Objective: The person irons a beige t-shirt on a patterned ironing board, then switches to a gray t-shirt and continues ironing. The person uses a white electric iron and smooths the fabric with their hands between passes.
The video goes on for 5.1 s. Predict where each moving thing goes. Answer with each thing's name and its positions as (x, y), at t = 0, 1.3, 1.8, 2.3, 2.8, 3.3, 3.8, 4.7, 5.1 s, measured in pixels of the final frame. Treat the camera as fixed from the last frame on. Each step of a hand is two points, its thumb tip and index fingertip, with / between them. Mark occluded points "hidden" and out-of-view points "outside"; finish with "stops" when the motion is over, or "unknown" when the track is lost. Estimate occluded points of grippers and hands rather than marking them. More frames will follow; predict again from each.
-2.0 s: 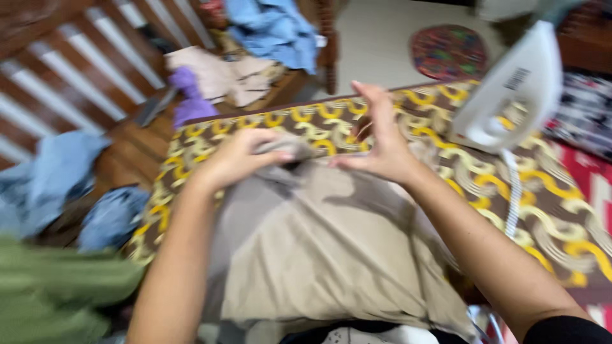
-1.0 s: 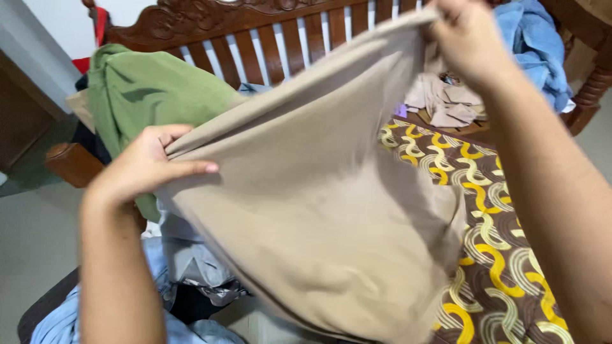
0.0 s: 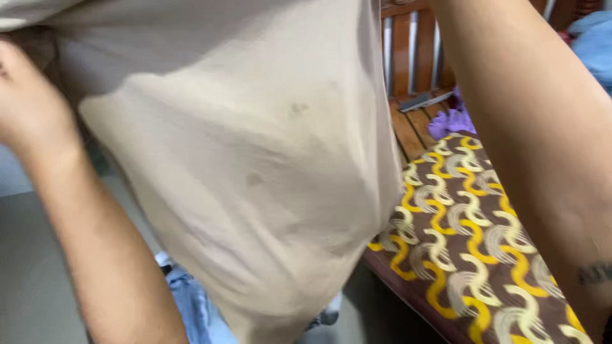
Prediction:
beige t-shirt: (258, 153) (255, 175) (257, 166) (249, 168) (209, 147) (220, 167) stops
gray printed t-shirt: (215, 296) (215, 296) (215, 296) (215, 296) (215, 296) (215, 296) (249, 267) (464, 238) (576, 181)
right hand: (369, 18)/outside (342, 189)/(331, 175) (375, 149)/(370, 135) (363, 152)/(363, 140) (299, 193)/(305, 180) (270, 250)/(269, 238) (273, 257)/(276, 254) (497, 173)/(483, 164) outside

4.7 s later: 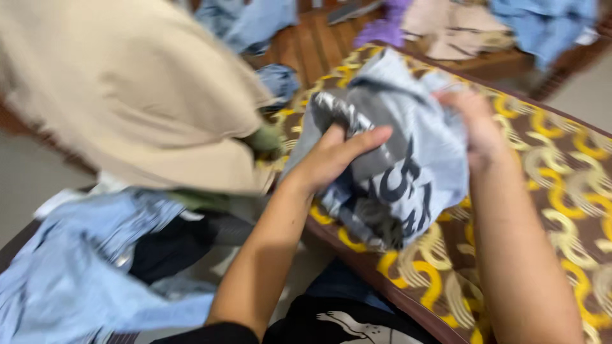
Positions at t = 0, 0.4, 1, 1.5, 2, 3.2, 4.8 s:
gray printed t-shirt: (397, 153) (492, 97) (516, 55) (471, 102) (497, 103) (606, 106) (438, 135)
left hand: (374, 134)/(379, 123) (425, 29)/(425, 32) (513, 30)/(497, 22) (508, 140)/(517, 105) (513, 87)/(522, 79) (597, 66)/(583, 75) (388, 21)/(385, 15)
right hand: (441, 96)/(430, 89) outside (503, 140)/(549, 86) (585, 114)/(567, 109) (514, 138)/(584, 74) outside (611, 183)/outside

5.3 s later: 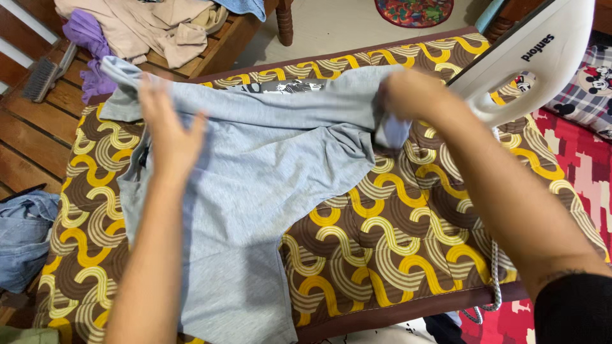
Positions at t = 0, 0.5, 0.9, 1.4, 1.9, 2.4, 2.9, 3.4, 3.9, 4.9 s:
gray printed t-shirt: (249, 167) (259, 156) (263, 151) (241, 145) (259, 137) (263, 141) (274, 130) (268, 139) (279, 136) (284, 141)
white electric iron: (526, 62) (526, 62) (526, 62) (503, 72) (599, 85) (562, 90) (558, 98) (602, 106) (593, 106) (576, 105)
left hand: (205, 114)/(161, 77) (257, 149)/(243, 126) (291, 143)/(282, 119) (389, 114)/(392, 89) (441, 67)/(437, 51) (393, 80)/(393, 64) (252, 154)/(246, 137) (365, 167)/(385, 143) (354, 153)/(352, 150) (383, 157)/(376, 140)
right hand: (388, 101)/(388, 104) (349, 37)/(338, 12) (494, 112)/(542, 91) (499, 103)/(515, 83) (606, 95)/(606, 94) (569, 99)/(573, 90) (580, 100)/(585, 93) outside outside (605, 100)/(603, 95)

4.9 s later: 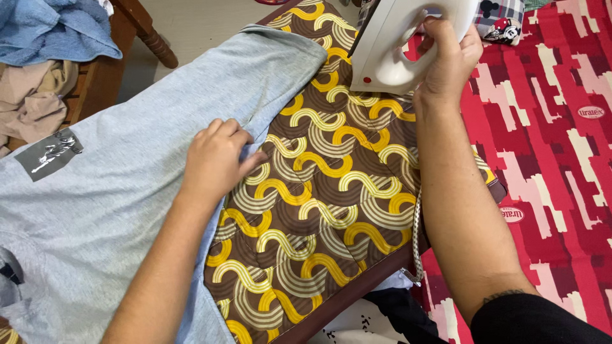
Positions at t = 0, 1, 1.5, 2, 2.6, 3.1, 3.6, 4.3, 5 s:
gray printed t-shirt: (134, 191) (133, 187) (132, 188) (141, 187) (138, 186) (146, 188) (146, 184) (41, 219) outside
white electric iron: (406, 40) (430, 34) (434, 30) (445, 27) (431, 36) (395, 45) (376, 48) (147, 227) (106, 285)
left hand: (261, 159)/(247, 145) (293, 95)/(293, 82) (286, 104)/(271, 87) (338, 98)/(338, 89) (332, 109)/(324, 86) (62, 224)/(15, 221) outside outside outside
right hand: (435, 24)/(434, 18) (459, 20)/(460, 16) (462, 21)/(459, 18) (468, 20)/(466, 14) (463, 22)/(464, 15) (434, 16)/(435, 14) (392, 39)/(391, 36) (153, 220)/(168, 185) (83, 292)/(77, 250)

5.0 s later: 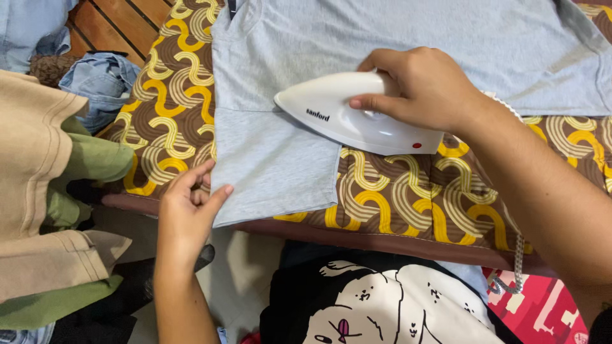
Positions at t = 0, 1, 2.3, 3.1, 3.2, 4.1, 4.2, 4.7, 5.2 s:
white electric iron: (359, 115) (290, 124) (297, 168) (283, 129) (285, 136) (297, 171) (293, 170) (300, 184) (260, 146)
left hand: (232, 187)/(215, 157) (208, 82)/(200, 73) (221, 75)/(213, 76) (218, 72)/(210, 75) (219, 74)/(210, 78) (219, 78)/(212, 81) (219, 79)/(212, 82) (220, 85)/(212, 82) (201, 75)/(205, 65)
right hand: (352, 106)/(361, 76) (263, 117)/(257, 90) (279, 181)/(304, 137) (256, 121)/(289, 91) (258, 127)/(291, 99) (282, 177)/(305, 141) (273, 172)/(303, 138) (280, 164)/(269, 126) (233, 107)/(220, 84)

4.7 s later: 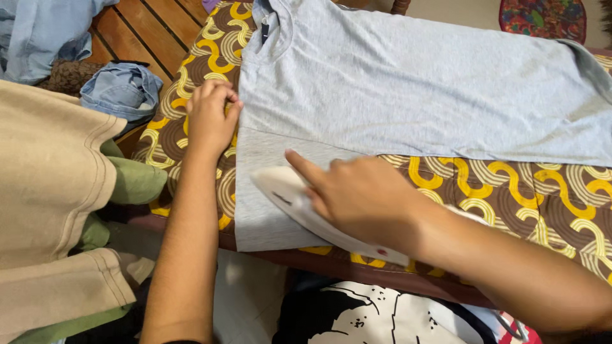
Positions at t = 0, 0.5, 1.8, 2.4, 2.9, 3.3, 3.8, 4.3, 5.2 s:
white electric iron: (325, 215) (285, 173) (300, 170) (305, 194) (296, 206) (286, 233) (453, 158) outside outside
left hand: (242, 104)/(234, 101) (226, 95)/(230, 85) (242, 113)/(237, 84) (243, 114)/(241, 89) (241, 114)/(239, 89) (238, 114)/(236, 88) (281, 129)/(280, 111) (359, 245)/(375, 184) (384, 231)/(399, 190)
right hand: (308, 195)/(297, 155) (264, 134)/(251, 110) (273, 139)/(259, 118) (278, 177)/(254, 158) (269, 194)/(240, 178) (262, 234)/(229, 216) (491, 157)/(489, 129) outside outside

